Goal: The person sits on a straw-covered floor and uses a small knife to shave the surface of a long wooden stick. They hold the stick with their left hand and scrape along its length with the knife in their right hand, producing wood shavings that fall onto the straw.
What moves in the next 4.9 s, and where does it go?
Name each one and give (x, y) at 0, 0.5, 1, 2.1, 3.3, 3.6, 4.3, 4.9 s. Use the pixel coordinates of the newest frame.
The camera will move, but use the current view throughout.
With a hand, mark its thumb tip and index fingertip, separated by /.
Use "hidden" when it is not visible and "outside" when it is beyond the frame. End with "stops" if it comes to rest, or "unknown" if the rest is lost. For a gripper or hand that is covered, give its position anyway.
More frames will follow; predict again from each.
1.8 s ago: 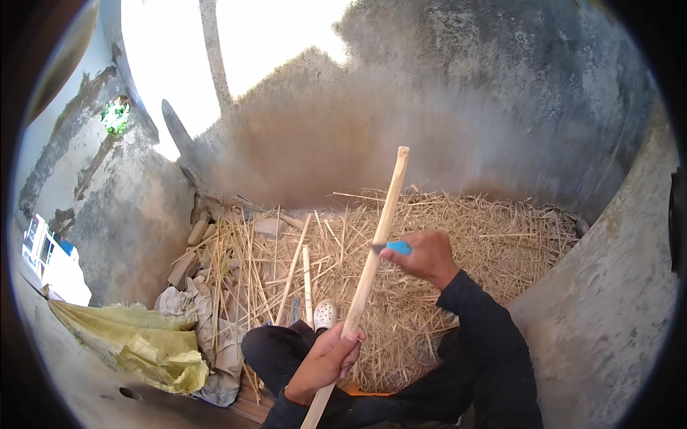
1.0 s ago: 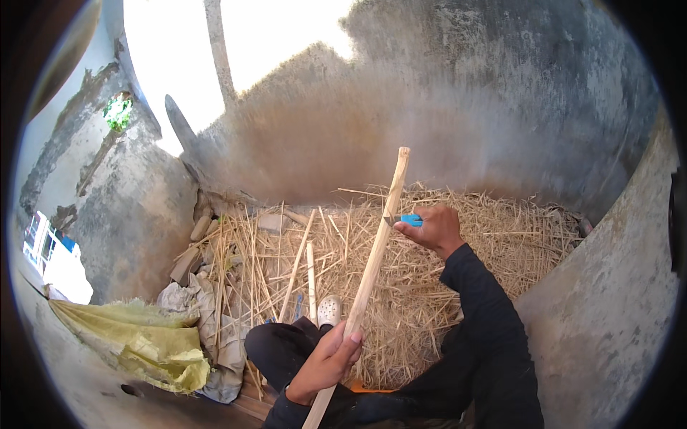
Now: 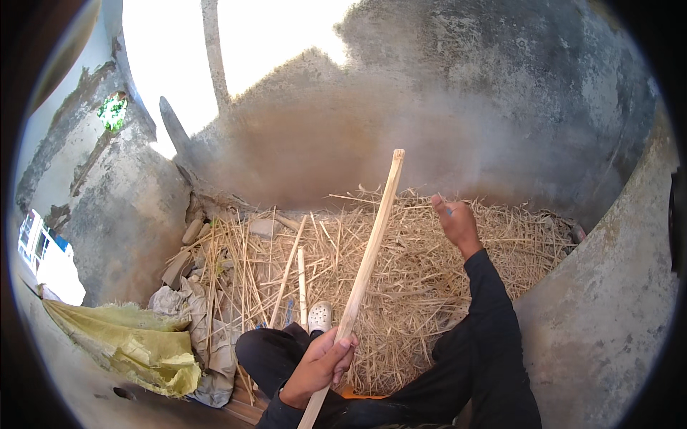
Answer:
long pale wooden stick: (359, 290) (352, 289) (348, 291) (380, 313) (370, 299) (377, 318) (365, 303) (439, 329)
small blue-handled knife: (448, 211) (377, 281) (364, 302) (440, 206) (437, 210) (438, 199) (405, 241) (483, 196)
left hand: (346, 339)/(358, 345) (338, 327)/(346, 337) (336, 329)/(343, 338) (366, 347)/(369, 361) (344, 352)/(350, 368) (349, 379)/(352, 391) (341, 369)/(347, 380) (373, 428)/outside
right hand: (431, 201)/(444, 224) (362, 297)/(394, 285) (352, 319)/(387, 297) (430, 209)/(450, 216) (428, 207)/(441, 219) (428, 197)/(441, 201) (392, 245)/(420, 252) (467, 180)/(476, 200)

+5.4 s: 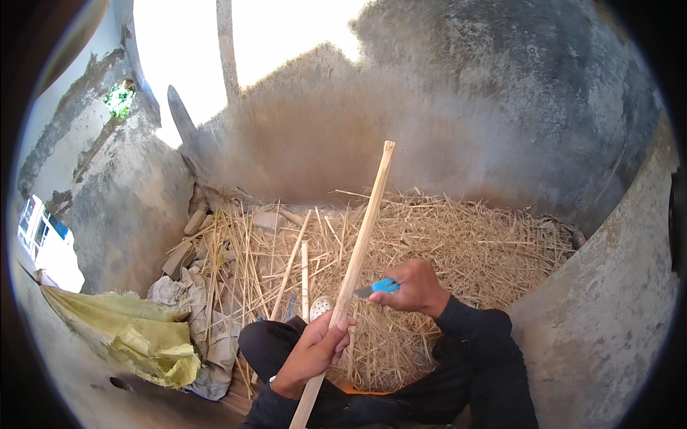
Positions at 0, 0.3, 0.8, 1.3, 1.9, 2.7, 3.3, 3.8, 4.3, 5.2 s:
long pale wooden stick: (348, 286) (356, 292) (358, 290) (368, 284) (342, 300) (360, 289) (381, 290) (358, 293) (363, 284) (360, 290)
small blue-handled knife: (381, 286) (386, 252) (372, 301) (398, 242) (452, 214) (386, 266) (418, 224) (477, 193) (386, 275) (381, 271)
left hand: (343, 320)/(355, 325) (351, 329)/(359, 335) (346, 323)/(354, 335) (354, 334)/(357, 349) (338, 336)/(350, 335) (355, 332)/(366, 321) (367, 351)/(377, 340) (350, 363)/(360, 350) (352, 332)/(363, 320) (352, 339)/(361, 323)
right hand: (368, 301)/(399, 289) (370, 262)/(402, 262) (362, 309)/(393, 294) (382, 251)/(404, 254) (435, 205)/(446, 226) (371, 277)/(403, 267) (406, 226)/(430, 229) (467, 181)/(473, 205) (371, 291)/(405, 277) (369, 281)/(399, 273)

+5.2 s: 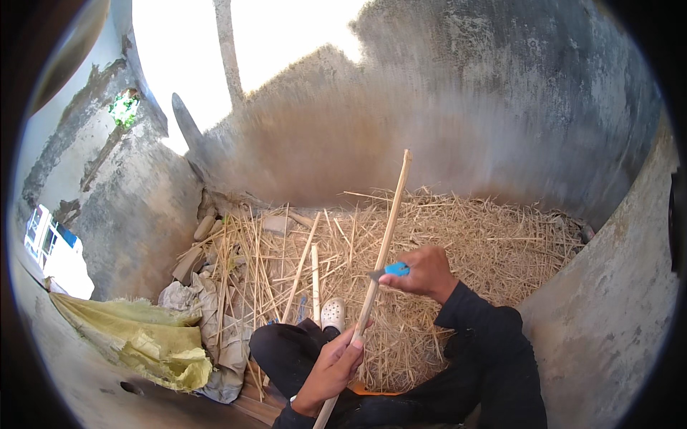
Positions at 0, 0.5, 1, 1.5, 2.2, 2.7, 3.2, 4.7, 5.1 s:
long pale wooden stick: (372, 290) (400, 294) (375, 291) (375, 291) (382, 297) (385, 304) (370, 292) (416, 304) (377, 283)
small blue-handled knife: (394, 270) (450, 202) (397, 261) (388, 290) (413, 252) (429, 230) (379, 311) hidden (420, 242)
left hand: (364, 338)/(374, 323) (378, 354)/(388, 337) (363, 342)/(370, 325) (360, 341)/(372, 326) (366, 344)/(380, 330) (365, 355)/(372, 337) (356, 341)/(356, 320) (372, 383)/(374, 358) (361, 324)/(378, 311)
right hand: (381, 280)/(412, 272) (431, 204)/(449, 223) (386, 272)/(407, 269) (381, 287)/(405, 280) (397, 263)/(426, 254) (413, 239)/(435, 245) (368, 317)/(403, 301) (479, 181)/(490, 200) (410, 246)/(435, 254)

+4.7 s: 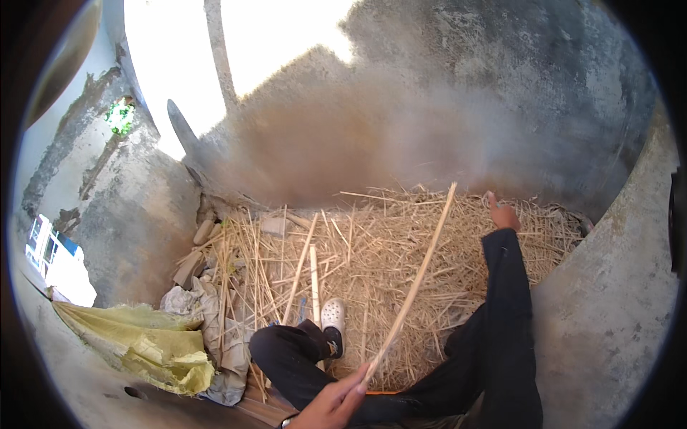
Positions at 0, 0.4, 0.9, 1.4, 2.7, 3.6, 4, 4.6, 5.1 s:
long pale wooden stick: (408, 305) (368, 285) (365, 282) (371, 293) (394, 308) (366, 294) (363, 290) (371, 307) (358, 283)
small blue-handled knife: hidden (410, 242) (375, 292) (401, 238) (456, 188) (395, 255) (386, 264) (425, 217) (374, 285)
left hand: (366, 385)/(368, 360) (353, 326)/(370, 313) (350, 331)/(356, 311) (355, 343)/(361, 321) (369, 367)/(376, 346) (350, 345)/(358, 324) (353, 344)/(358, 321) (355, 355)/(367, 337) (341, 335)/(360, 317)
right hand: (470, 177)/(482, 196) (399, 247)/(426, 254) (364, 299)/(396, 284) (386, 246)/(411, 251) (439, 187)/(458, 207) (375, 269)/(402, 268) (371, 282)/(404, 268) (409, 222)/(432, 234) (359, 306)/(395, 291)

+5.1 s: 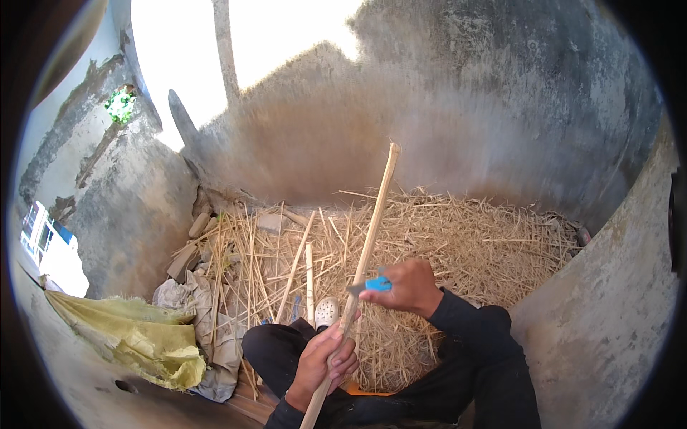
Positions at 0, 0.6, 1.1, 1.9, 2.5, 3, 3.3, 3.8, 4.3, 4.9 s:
long pale wooden stick: (357, 283) (364, 291) (374, 296) (352, 298) (361, 297) (365, 303) (384, 312) (366, 303) (368, 306) (379, 304)
small blue-handled knife: (374, 285) (388, 261) (412, 227) (379, 274) (379, 273) (398, 240) (433, 207) (386, 276) (398, 259) (423, 233)
left hand: (339, 334)/(358, 317) (347, 340)/(362, 323) (355, 346)/(372, 329) (343, 334)/(355, 318) (354, 347)/(354, 324) (351, 355)/(352, 331) (363, 370)/(362, 343) (355, 360)/(355, 336) (356, 368)/(352, 342) (361, 370)/(357, 342)
right hand: (358, 306)/(393, 292) (371, 274)/(401, 264) (396, 232)/(424, 233) (373, 282)/(401, 278) (369, 279)/(398, 274) (376, 255)/(399, 261) (412, 212)/(430, 234) (379, 281)/(398, 280) (389, 262)/(409, 265) (409, 235)/(426, 244)

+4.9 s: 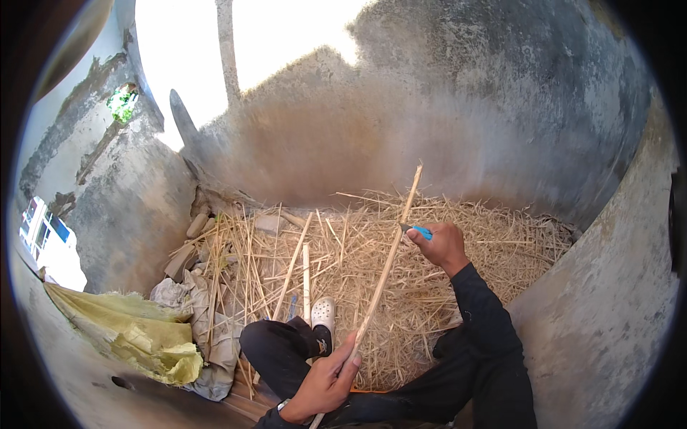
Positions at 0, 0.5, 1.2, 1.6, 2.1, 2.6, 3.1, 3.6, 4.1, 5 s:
long pale wooden stick: (376, 298) (370, 305) (364, 296) (366, 295) (364, 293) (365, 288) (372, 304) (349, 289) (363, 292) (350, 296)
small blue-handled knife: (420, 232) (452, 218) (392, 260) (399, 247) (396, 255) (395, 254) (422, 212) (394, 257) (391, 254) (467, 202)
left hand: (358, 362)/(354, 336) (349, 360)/(358, 341) (344, 345)/(360, 330) (347, 349)/(364, 334) (339, 351)/(359, 339) (342, 346)/(360, 332) (348, 360)/(365, 347) (326, 342)/(346, 332) (345, 348)/(357, 334) (329, 355)/(346, 344)
right hand: (406, 233)/(423, 242) (431, 215)/(449, 234) (375, 273)/(399, 268) (383, 257)/(413, 250) (383, 264)/(409, 263) (381, 260)/(416, 252) (413, 207)/(433, 218) (387, 257)/(409, 262) (373, 267)/(402, 262) (450, 192)/(459, 217)

